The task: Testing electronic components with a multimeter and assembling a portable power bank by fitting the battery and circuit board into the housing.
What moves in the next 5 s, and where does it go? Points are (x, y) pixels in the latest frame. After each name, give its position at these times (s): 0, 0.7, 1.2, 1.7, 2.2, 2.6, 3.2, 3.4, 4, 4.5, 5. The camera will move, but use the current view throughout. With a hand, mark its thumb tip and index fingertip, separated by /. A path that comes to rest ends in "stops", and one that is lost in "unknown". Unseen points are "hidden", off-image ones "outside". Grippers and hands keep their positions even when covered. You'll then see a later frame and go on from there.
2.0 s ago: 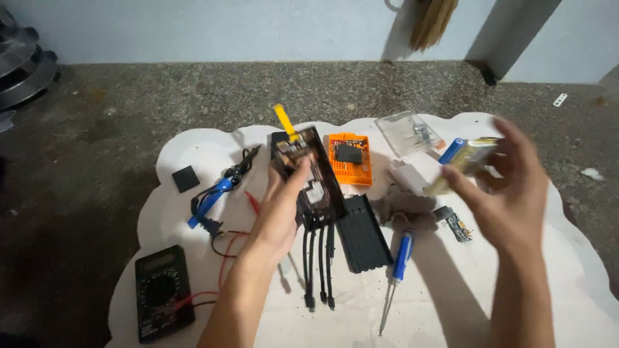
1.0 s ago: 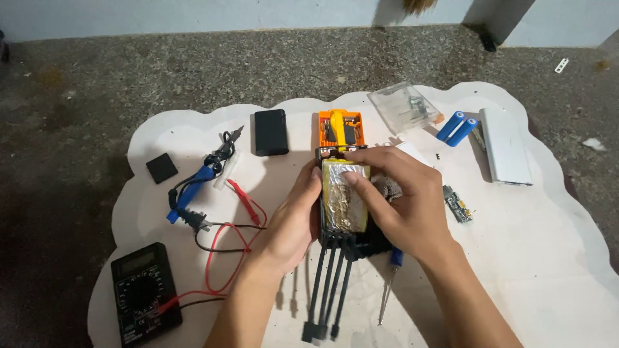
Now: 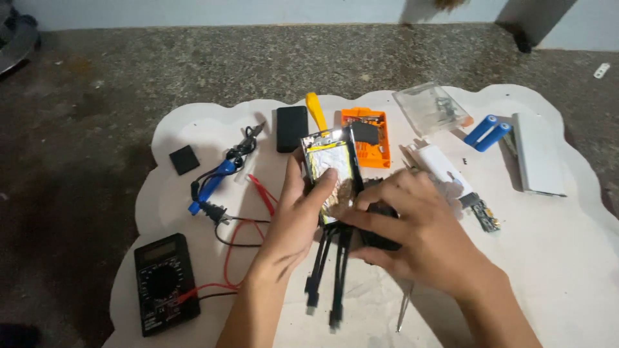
black power bank housing with yellow strap and cables: (333, 178) (318, 173) (313, 165) (285, 157) (244, 150) (239, 149) (210, 146) (204, 145) (198, 146) (190, 147) (249, 153)
silver foil pouch battery with yellow edges: (332, 182) (322, 177) (316, 171) (290, 162) (253, 155) (247, 153) (220, 151) (215, 151) (208, 150) (201, 153) (256, 158)
black ribbed power bank cover: (379, 217) (379, 217) (379, 217) (380, 222) (385, 198) (400, 205) (378, 211) (375, 212) (375, 191) (382, 153) (385, 155)
left hand: (331, 171)/(322, 145) (322, 170)/(307, 134) (315, 167)/(299, 130) (289, 160)/(265, 134) (254, 148)/(221, 124) (250, 146)/(201, 125) (210, 150)/(170, 130) (202, 149)/(163, 132) (192, 151)/(154, 136) (188, 153)/(146, 138) (249, 153)/(230, 135)
right hand: (349, 254)/(337, 214) (356, 220)/(342, 212) (365, 219)/(334, 218) (388, 214)/(391, 194) (388, 204)/(394, 190) (388, 195)/(396, 208) (386, 205)/(384, 211) (384, 202)/(383, 212) (394, 185)/(383, 186) (392, 172)/(398, 138) (394, 177)/(401, 156)

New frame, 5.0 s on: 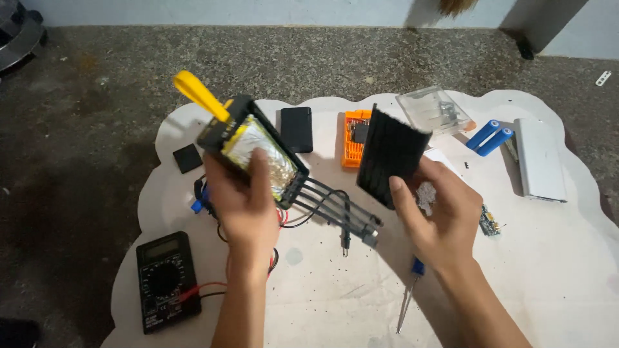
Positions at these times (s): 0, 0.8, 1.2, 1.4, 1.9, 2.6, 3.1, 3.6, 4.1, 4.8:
black power bank housing with yellow strap and cables: (254, 153) (256, 151) (267, 154) (273, 154) (304, 171) (324, 190) (341, 203) (344, 202) (342, 199) (340, 193)
silver foil pouch battery with yellow edges: (261, 158) (267, 158) (275, 161) (281, 161) (307, 175) (323, 195) (337, 211) hidden hidden hidden
black ribbed power bank cover: (392, 158) (328, 194) (335, 211) (342, 216) (368, 250) (378, 156) (362, 187) (348, 191) (344, 197) (343, 196)
left hand: (254, 153)/(236, 135) (262, 157)/(239, 133) (270, 161)/(247, 135) (275, 163)/(255, 134) (303, 167)/(295, 139) (325, 175)/(303, 153) (331, 171)/(332, 159) (319, 170)/(347, 163) (325, 172)/(343, 169) (312, 167)/(336, 157)
right hand: (398, 180)/(406, 159) (341, 226)/(315, 209) (349, 219)/(326, 209) (354, 212)/(361, 200) (366, 218)/(355, 217) (387, 201)/(370, 184) (368, 215)/(367, 211) (363, 219)/(373, 153) (366, 210)/(363, 163) (364, 214)/(360, 173)

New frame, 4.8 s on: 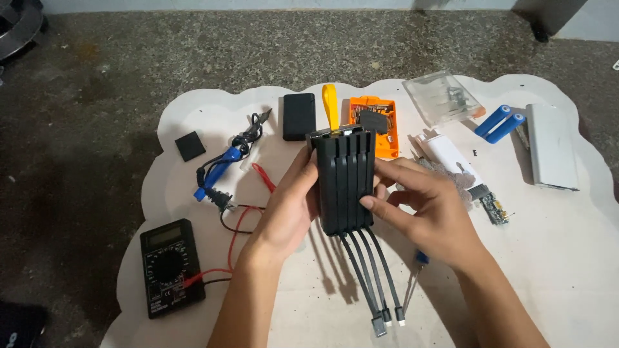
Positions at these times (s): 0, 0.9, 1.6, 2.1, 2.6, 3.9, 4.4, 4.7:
black power bank housing with yellow strap and cables: (343, 181) (343, 182) (339, 187) (342, 186) (350, 193) (356, 190) (353, 192) (319, 166)
black ribbed power bank cover: (346, 184) (345, 184) (341, 187) (343, 187) (351, 194) (355, 193) (344, 191) (314, 168)
left hand: (315, 153)/(340, 143) (305, 152)/(335, 132) (318, 154)/(333, 135) (344, 179)/(333, 140) (352, 186)/(347, 148) (352, 175)/(355, 153) (332, 156)/(374, 169) (295, 148)/(322, 128)
right hand: (368, 202)/(364, 160) (373, 203)/(366, 161) (366, 205)/(364, 151) (368, 205)/(369, 138) (366, 191)/(374, 130) (370, 186)/(389, 131) (383, 170)/(383, 130) (370, 220)/(375, 154)

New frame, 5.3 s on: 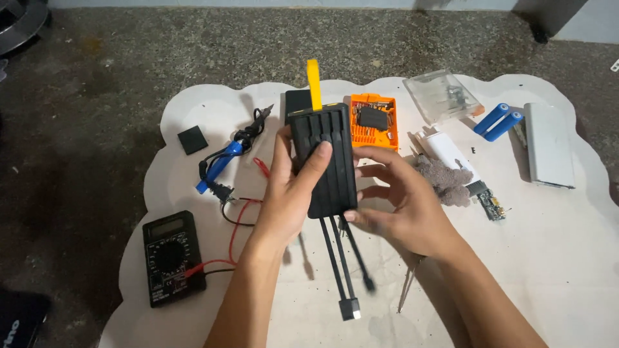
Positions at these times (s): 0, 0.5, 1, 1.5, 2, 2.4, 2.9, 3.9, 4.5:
black power bank housing with yellow strap and cables: (323, 162) (337, 170) (355, 179) (362, 187) (366, 194) (361, 184) (345, 170) (336, 165) (344, 166)
black ribbed power bank cover: (324, 164) (338, 171) (354, 181) (362, 188) (366, 195) (361, 185) (346, 170) (337, 165) (345, 166)
left hand: (322, 147)/(315, 130) (340, 154)/(330, 129) (381, 193)/(352, 141) (385, 200)/(360, 154) (388, 196)/(368, 163) (368, 167)/(360, 148) (344, 163)/(340, 136) (328, 150)/(331, 130) (344, 141)/(341, 132)
right hand: (347, 215)/(353, 152) (355, 193)/(361, 146) (373, 165)/(375, 140) (387, 162)/(380, 156) (392, 154)/(385, 167) (371, 163)/(365, 146) (384, 166)/(379, 123) (366, 218)/(360, 140) (354, 189)/(368, 135)

